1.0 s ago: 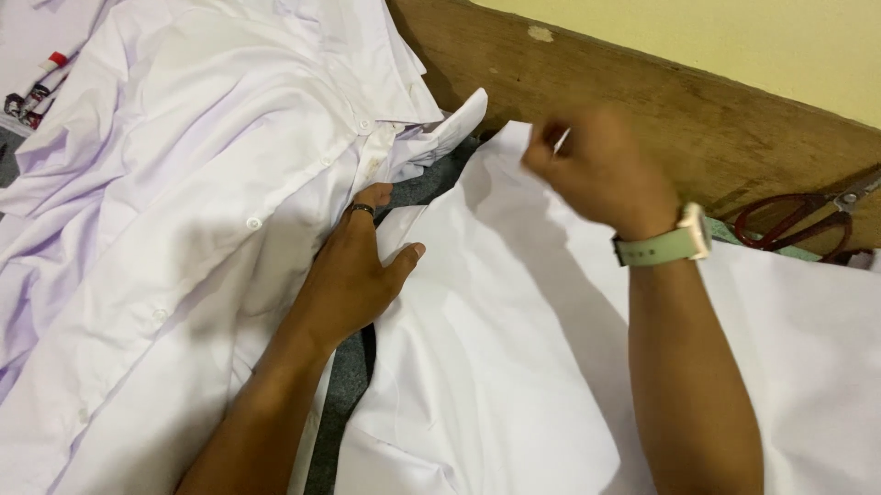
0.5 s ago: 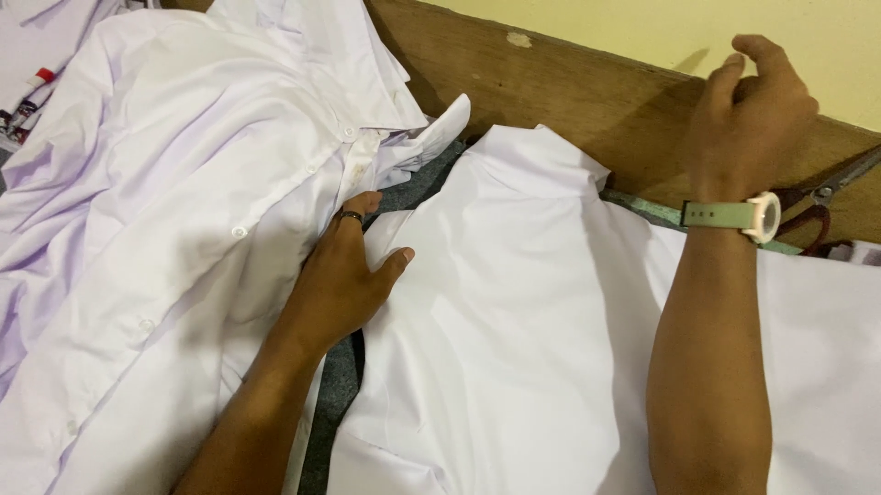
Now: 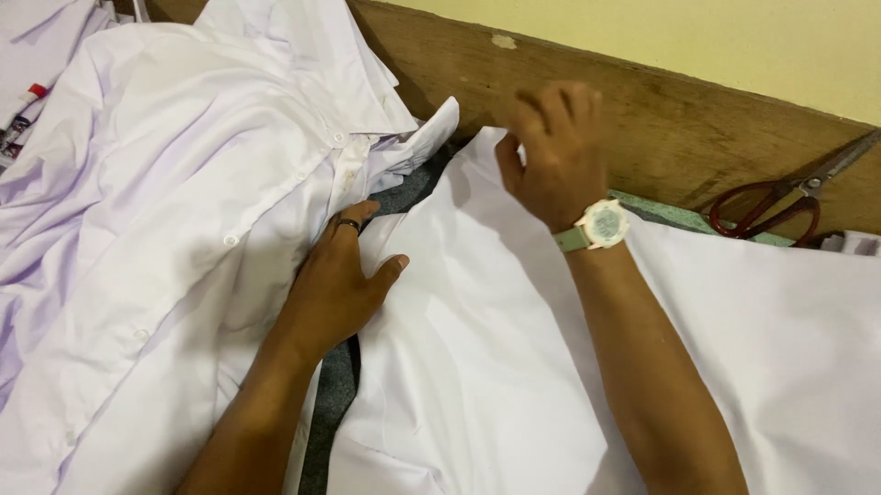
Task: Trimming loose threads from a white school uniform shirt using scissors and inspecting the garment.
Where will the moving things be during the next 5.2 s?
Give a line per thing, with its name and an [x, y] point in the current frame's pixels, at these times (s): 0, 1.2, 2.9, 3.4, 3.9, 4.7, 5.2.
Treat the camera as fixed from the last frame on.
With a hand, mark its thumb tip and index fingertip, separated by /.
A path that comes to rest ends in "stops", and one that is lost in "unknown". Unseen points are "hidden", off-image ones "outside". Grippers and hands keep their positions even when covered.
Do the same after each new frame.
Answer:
white short-sleeved uniform shirt: [585, 385] [584, 381] [596, 384] hidden hidden [571, 401] [564, 392]
left hand: [398, 259]/[370, 210] [389, 269]/[372, 216] [342, 348]/[301, 273] unknown
right hand: [520, 127]/[510, 110] [562, 145]/[560, 134] outside unknown

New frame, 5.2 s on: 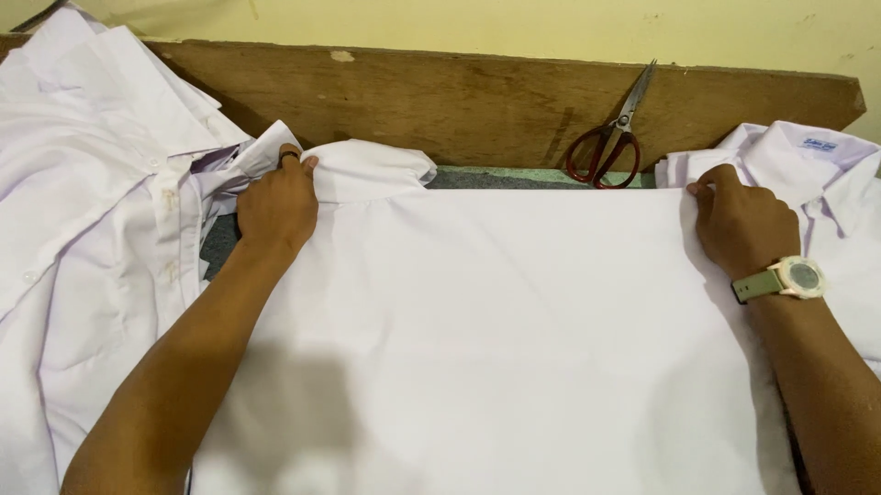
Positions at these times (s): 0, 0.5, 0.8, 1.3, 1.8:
white short-sleeved uniform shirt: [489, 357] [482, 368] [479, 376] stops
left hand: [310, 162]/[292, 167] [307, 149]/[290, 121] [405, 187]/[409, 191] [340, 188]/[352, 178] [424, 202]/[421, 178]
right hand: [699, 191]/[710, 188] [660, 164]/[670, 149] [438, 230]/[443, 203] [531, 212]/[557, 186] [491, 248]/[504, 210]

